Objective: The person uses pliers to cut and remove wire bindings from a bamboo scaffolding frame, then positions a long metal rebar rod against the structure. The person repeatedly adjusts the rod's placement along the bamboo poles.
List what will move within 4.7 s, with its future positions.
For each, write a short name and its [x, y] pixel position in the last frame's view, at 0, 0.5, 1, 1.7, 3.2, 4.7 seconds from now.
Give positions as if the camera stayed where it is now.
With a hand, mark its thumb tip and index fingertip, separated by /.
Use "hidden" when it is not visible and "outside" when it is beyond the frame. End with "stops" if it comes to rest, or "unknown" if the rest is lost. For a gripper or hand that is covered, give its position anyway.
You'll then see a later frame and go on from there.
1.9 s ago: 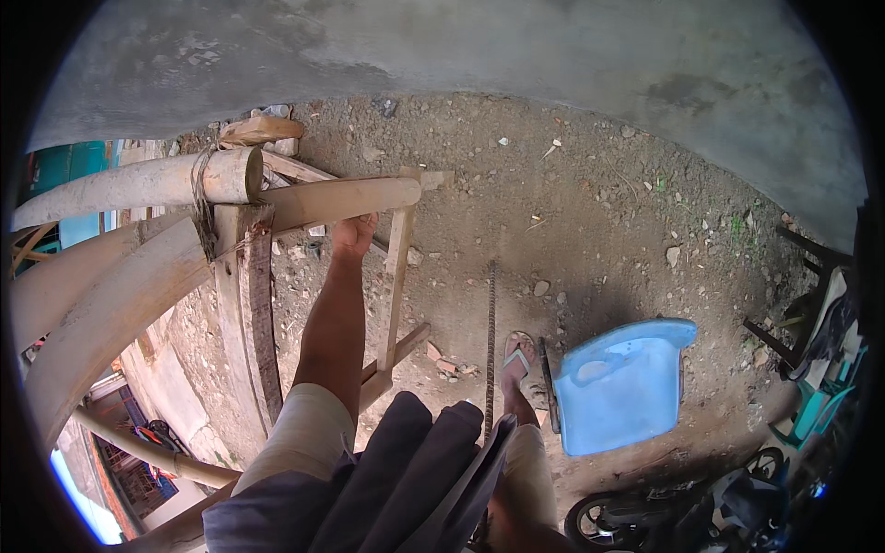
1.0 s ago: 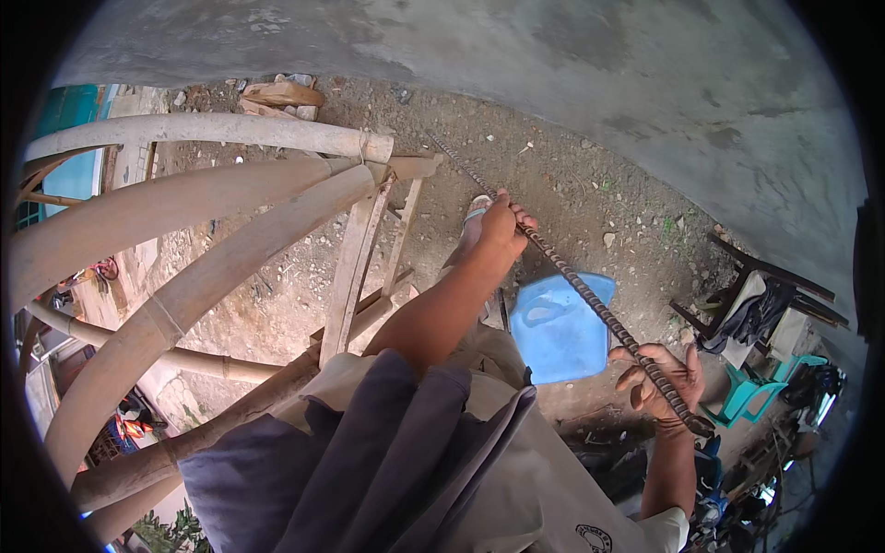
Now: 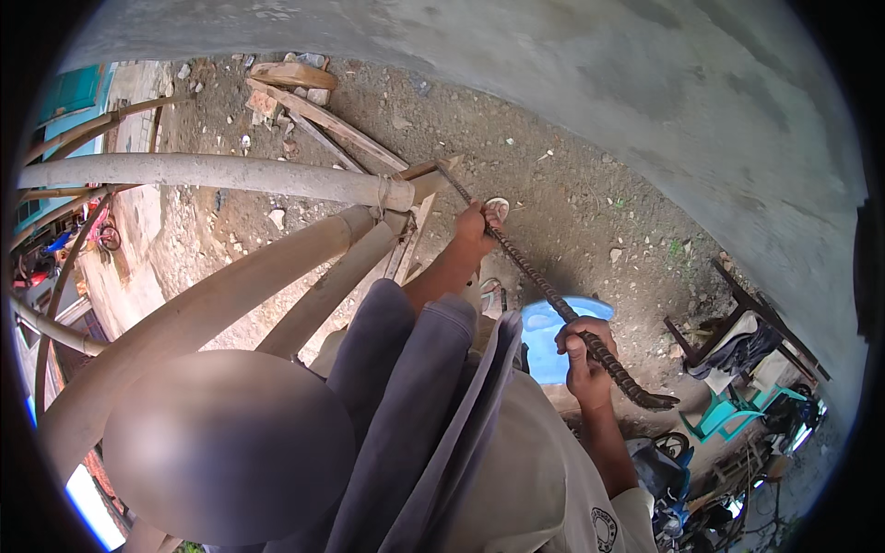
ribbed steel rebar crowbar: [519, 260] [592, 194] [540, 185] [582, 253] [533, 188] [483, 247]
left hand: [474, 200]/[483, 207] [496, 171]/[506, 169] [469, 163]/[476, 163] [517, 196]/[527, 203] [572, 172]/[578, 192] [385, 285]/[349, 282]
right hand: [567, 340]/[572, 326] [717, 228]/[695, 217] [603, 192]/[602, 188] [694, 322]/[683, 319] [649, 266]/[653, 236] [594, 350]/[601, 357]

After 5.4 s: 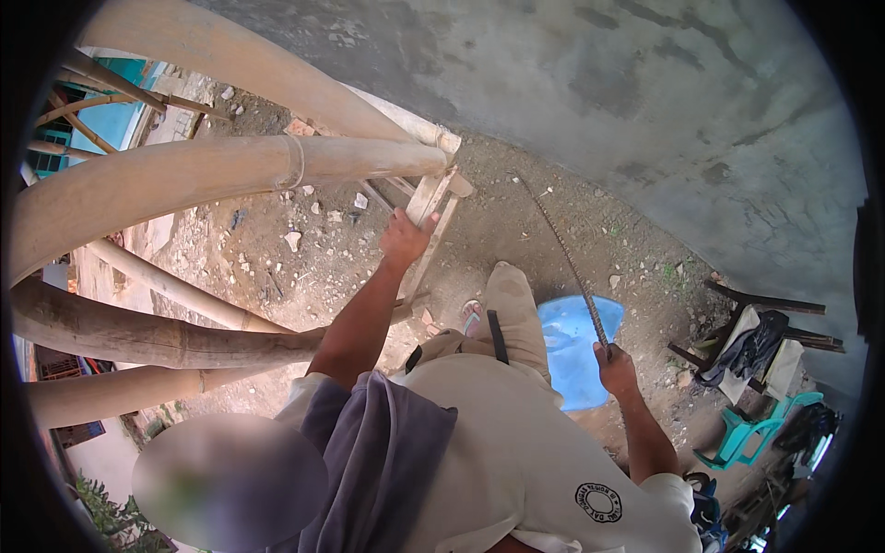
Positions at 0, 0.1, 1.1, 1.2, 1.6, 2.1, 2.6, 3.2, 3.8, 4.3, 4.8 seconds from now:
ribbed steel rebar crowbar: [574, 272] [570, 276] [434, 505] [407, 493] [330, 456] [298, 415] [255, 366] [300, 280] [308, 227] [351, 283] [324, 252]
left hand: [436, 218]/[401, 215] [435, 220]/[402, 212] [426, 503]/[441, 482] [417, 500]/[423, 479] [345, 473]/[344, 463] [306, 437]/[305, 432] [238, 350]/[243, 344] [245, 313]/[246, 311] [236, 257]/[234, 261] [283, 349]/[278, 355] [263, 300]/[264, 299]
right hand: [596, 345]/[604, 357] [593, 359]/[601, 366] outside outside [369, 517]/[377, 516] [302, 479]/[311, 479] [248, 425]/[253, 431] [287, 286]/[282, 284] [293, 227]/[293, 230] [333, 291]/[344, 297] [311, 255]/[306, 259]

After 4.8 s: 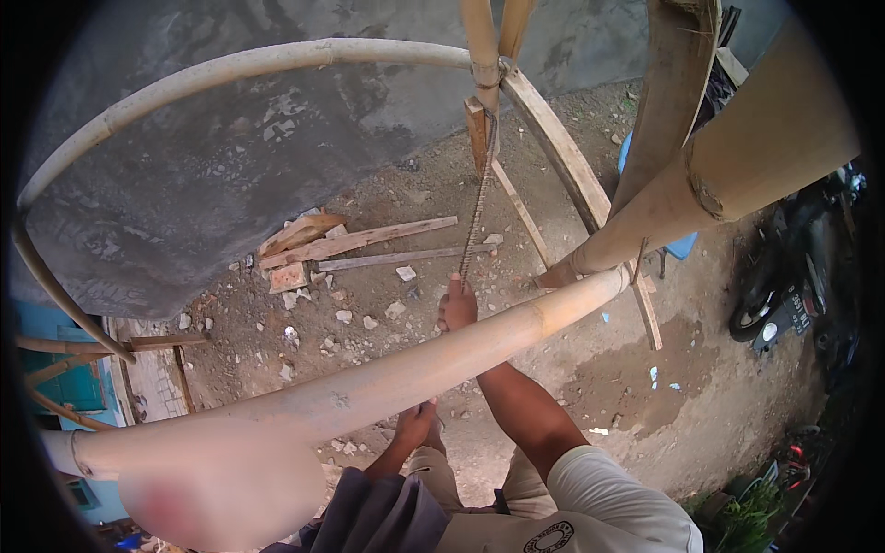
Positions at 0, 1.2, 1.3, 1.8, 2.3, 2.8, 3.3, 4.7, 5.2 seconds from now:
ribbed steel rebar crowbar: [465, 265] [441, 257] [400, 255] [425, 389] [583, 491] [788, 406] [810, 220] outside outside
left hand: [441, 402]/[435, 407] [402, 392]/[393, 396] [335, 380]/[329, 381] [394, 469]/[383, 481] [456, 520]/[441, 515] [719, 419]/[705, 411] [764, 226]/[753, 226] outside [474, 1]/[482, 14]
right hand: [460, 275]/[454, 291] [430, 267]/[426, 286] [396, 253]/[388, 271] [428, 357]/[424, 365] [676, 422]/[661, 432] unknown

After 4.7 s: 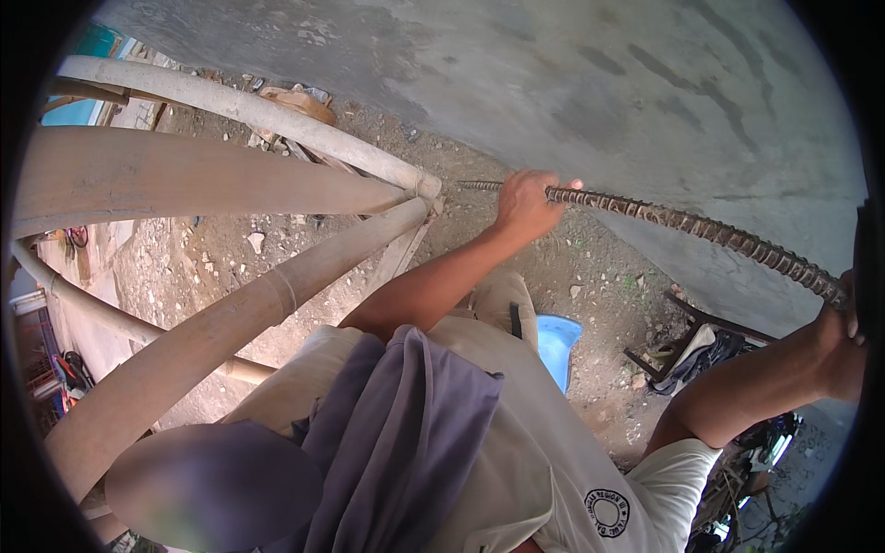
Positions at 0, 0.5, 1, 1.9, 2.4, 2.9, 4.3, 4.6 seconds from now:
ribbed steel rebar crowbar: [615, 205] [522, 58] [487, 73] [537, 181] [494, 72] [477, 54] [635, 129] [587, 91]
left hand: [570, 190]/[549, 195] [514, 102]/[500, 124] [489, 105]/[490, 115] [534, 201]/[534, 201] [505, 98]/[504, 114] [480, 88]/[478, 108] [584, 152]/[565, 132] [549, 106]/[536, 117]

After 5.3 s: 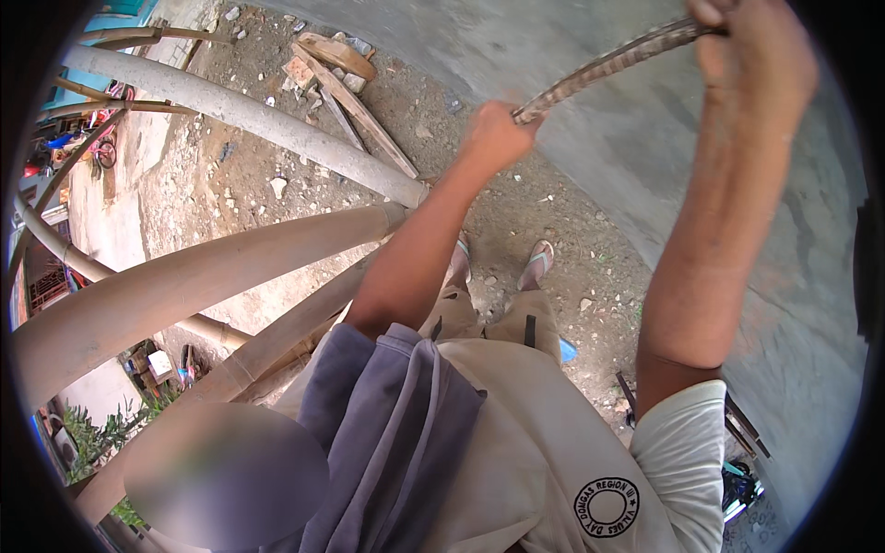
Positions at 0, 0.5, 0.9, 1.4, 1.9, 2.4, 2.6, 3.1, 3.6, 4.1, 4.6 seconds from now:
ribbed steel rebar crowbar: [546, 101] [612, 173] [568, 261] [530, 139] [579, 232] [584, 235] [591, 147] [471, 71] [516, 130] [536, 251] [532, 149]
left hand: [540, 109]/[509, 137] [418, 326]/[422, 311] [263, 254]/[273, 217] [295, 276]/[284, 205] [304, 252]/[285, 214] [304, 259]/[285, 215] [298, 268]/[277, 219] [307, 284]/[280, 236] [300, 274]/[276, 234] [291, 261]/[273, 217] [300, 258]/[283, 216]

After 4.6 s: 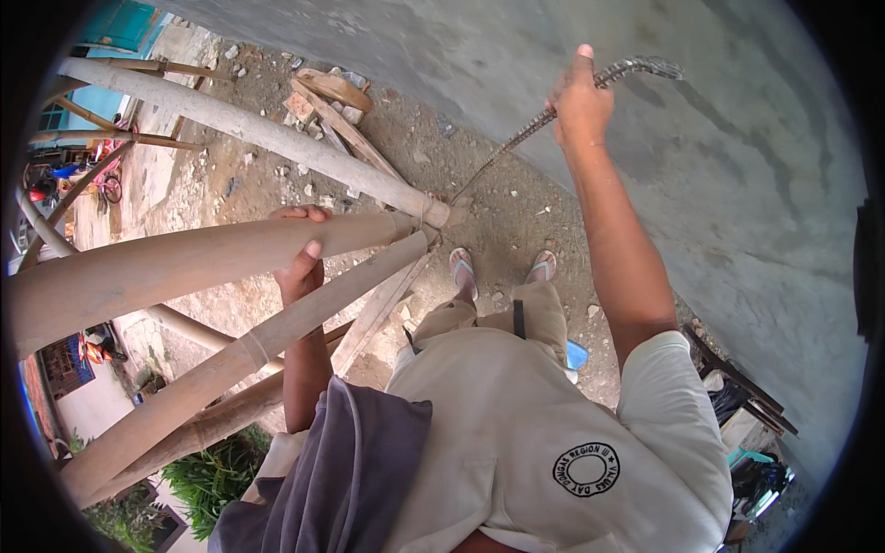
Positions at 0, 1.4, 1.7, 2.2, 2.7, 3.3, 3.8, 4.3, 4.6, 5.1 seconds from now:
ribbed steel rebar crowbar: [514, 141] [546, 249] [547, 254] [545, 280] [462, 335] [322, 479] [273, 446] [207, 444] [174, 364] [205, 293]
left hand: [317, 245]/[301, 211] [324, 243]/[306, 209] [323, 242]/[312, 198] [287, 452]/[289, 444] [214, 499]/[214, 490] [347, 488]/[358, 482] [287, 468]/[284, 463] [203, 438]/[208, 436] [153, 401]/[154, 398] [74, 368]/[68, 365]
right hand: [583, 48]/[572, 85] [564, 191]/[561, 218] [544, 230]/[560, 239] [535, 284]/[544, 280] [444, 345]/[462, 340] [313, 487]/[324, 479] [244, 432]/[253, 441] [216, 432]/[220, 423] [187, 372]/[195, 365] [209, 316]/[215, 314]

